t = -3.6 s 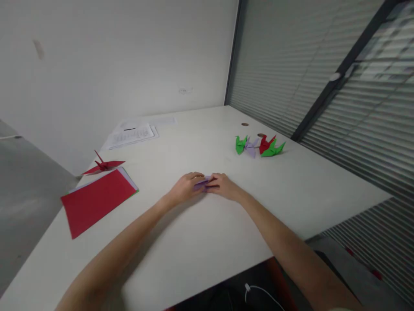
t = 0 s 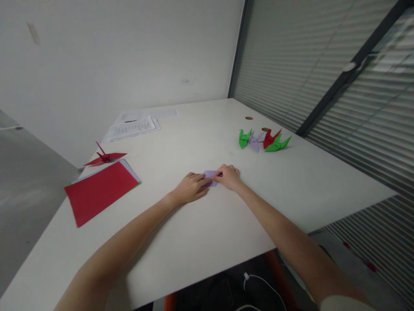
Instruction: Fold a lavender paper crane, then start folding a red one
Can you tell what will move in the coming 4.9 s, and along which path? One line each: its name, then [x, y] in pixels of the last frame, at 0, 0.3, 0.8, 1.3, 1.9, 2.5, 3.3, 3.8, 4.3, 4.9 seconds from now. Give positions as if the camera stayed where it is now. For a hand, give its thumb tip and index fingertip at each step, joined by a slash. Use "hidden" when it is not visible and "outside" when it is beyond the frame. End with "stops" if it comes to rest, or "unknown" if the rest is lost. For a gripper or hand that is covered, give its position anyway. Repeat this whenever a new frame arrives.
left hand: [207, 190]/[210, 183] [208, 191]/[210, 186] [206, 190]/[210, 185] [211, 192]/[212, 186] [203, 180]/[204, 181] [206, 189]/[202, 188] [205, 188]/[207, 189] stops
right hand: [209, 177]/[215, 178] [210, 176]/[215, 177] [213, 175]/[223, 173] [217, 171]/[213, 172] [216, 180]/[206, 181] [207, 187]/[203, 186] [213, 188]/[209, 184] [211, 182]/[209, 184] [213, 182]/[212, 183] [211, 180]/[213, 181]

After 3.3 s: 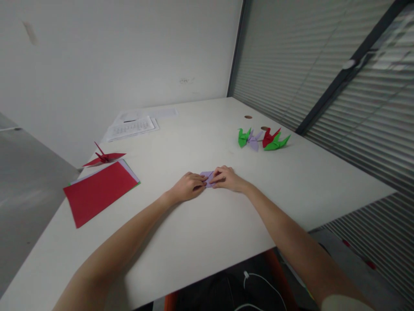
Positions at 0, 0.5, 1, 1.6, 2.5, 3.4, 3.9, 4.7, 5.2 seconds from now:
left hand: [205, 187]/[207, 189] [205, 190]/[206, 189] [207, 189]/[208, 189] [206, 190]/[209, 189] [206, 188]/[207, 192] [210, 194]/[213, 186] [209, 193]/[212, 188] stops
right hand: [212, 187]/[209, 184] [210, 181]/[209, 183] [212, 182]/[211, 182] [211, 179]/[213, 181] [210, 179]/[213, 179] [210, 179]/[212, 180] [214, 175]/[224, 173] [216, 178]/[215, 178] [227, 164]/[227, 165]

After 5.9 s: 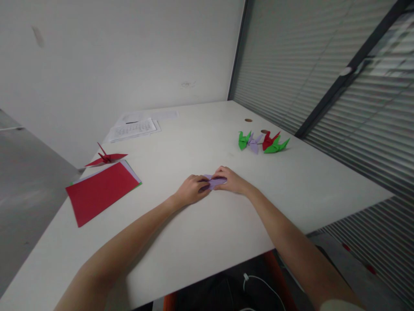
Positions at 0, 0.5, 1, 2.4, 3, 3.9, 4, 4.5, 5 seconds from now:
left hand: [210, 189]/[211, 187] [205, 182]/[206, 183] [207, 180]/[205, 183] [204, 181]/[204, 183] [204, 180]/[202, 182] [203, 179]/[201, 182] [203, 179]/[201, 182] [203, 179]/[199, 181] [201, 188]/[203, 188]
right hand: [213, 188]/[211, 180] [212, 185]/[210, 179] [213, 175]/[212, 179] [210, 179]/[210, 182] stops

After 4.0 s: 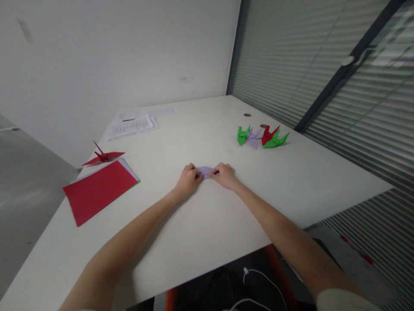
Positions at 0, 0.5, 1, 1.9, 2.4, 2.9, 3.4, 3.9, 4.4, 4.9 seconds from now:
left hand: [202, 176]/[200, 179] [202, 176]/[198, 178] [200, 185]/[202, 185] [205, 188]/[208, 184] [205, 188]/[207, 184] [212, 189]/[208, 182] [201, 179]/[203, 176] [203, 180]/[201, 182] stops
right hand: [209, 174]/[211, 176] [209, 174]/[211, 176] [208, 175]/[211, 177] [208, 175]/[213, 174] [211, 174]/[218, 171] [218, 172]/[207, 171] [209, 183]/[203, 182] [206, 182]/[205, 180] [206, 177]/[209, 178] [207, 176]/[211, 178]

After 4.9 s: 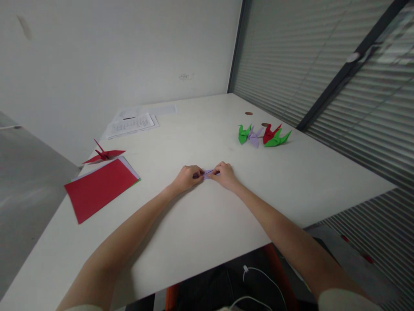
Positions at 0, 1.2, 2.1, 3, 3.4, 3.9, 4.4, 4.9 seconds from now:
left hand: [202, 177]/[201, 180] [202, 185]/[205, 182] [199, 184]/[205, 182] [199, 174]/[202, 172] [203, 169]/[200, 173] [208, 171]/[204, 173] [205, 169]/[204, 174] [206, 169]/[204, 174]
right hand: [207, 175]/[211, 176] [206, 175]/[211, 177] [208, 179]/[206, 179] [208, 179]/[205, 179] [212, 167]/[211, 167] [209, 169]/[206, 169] [205, 174]/[204, 173] [206, 174]/[204, 174]

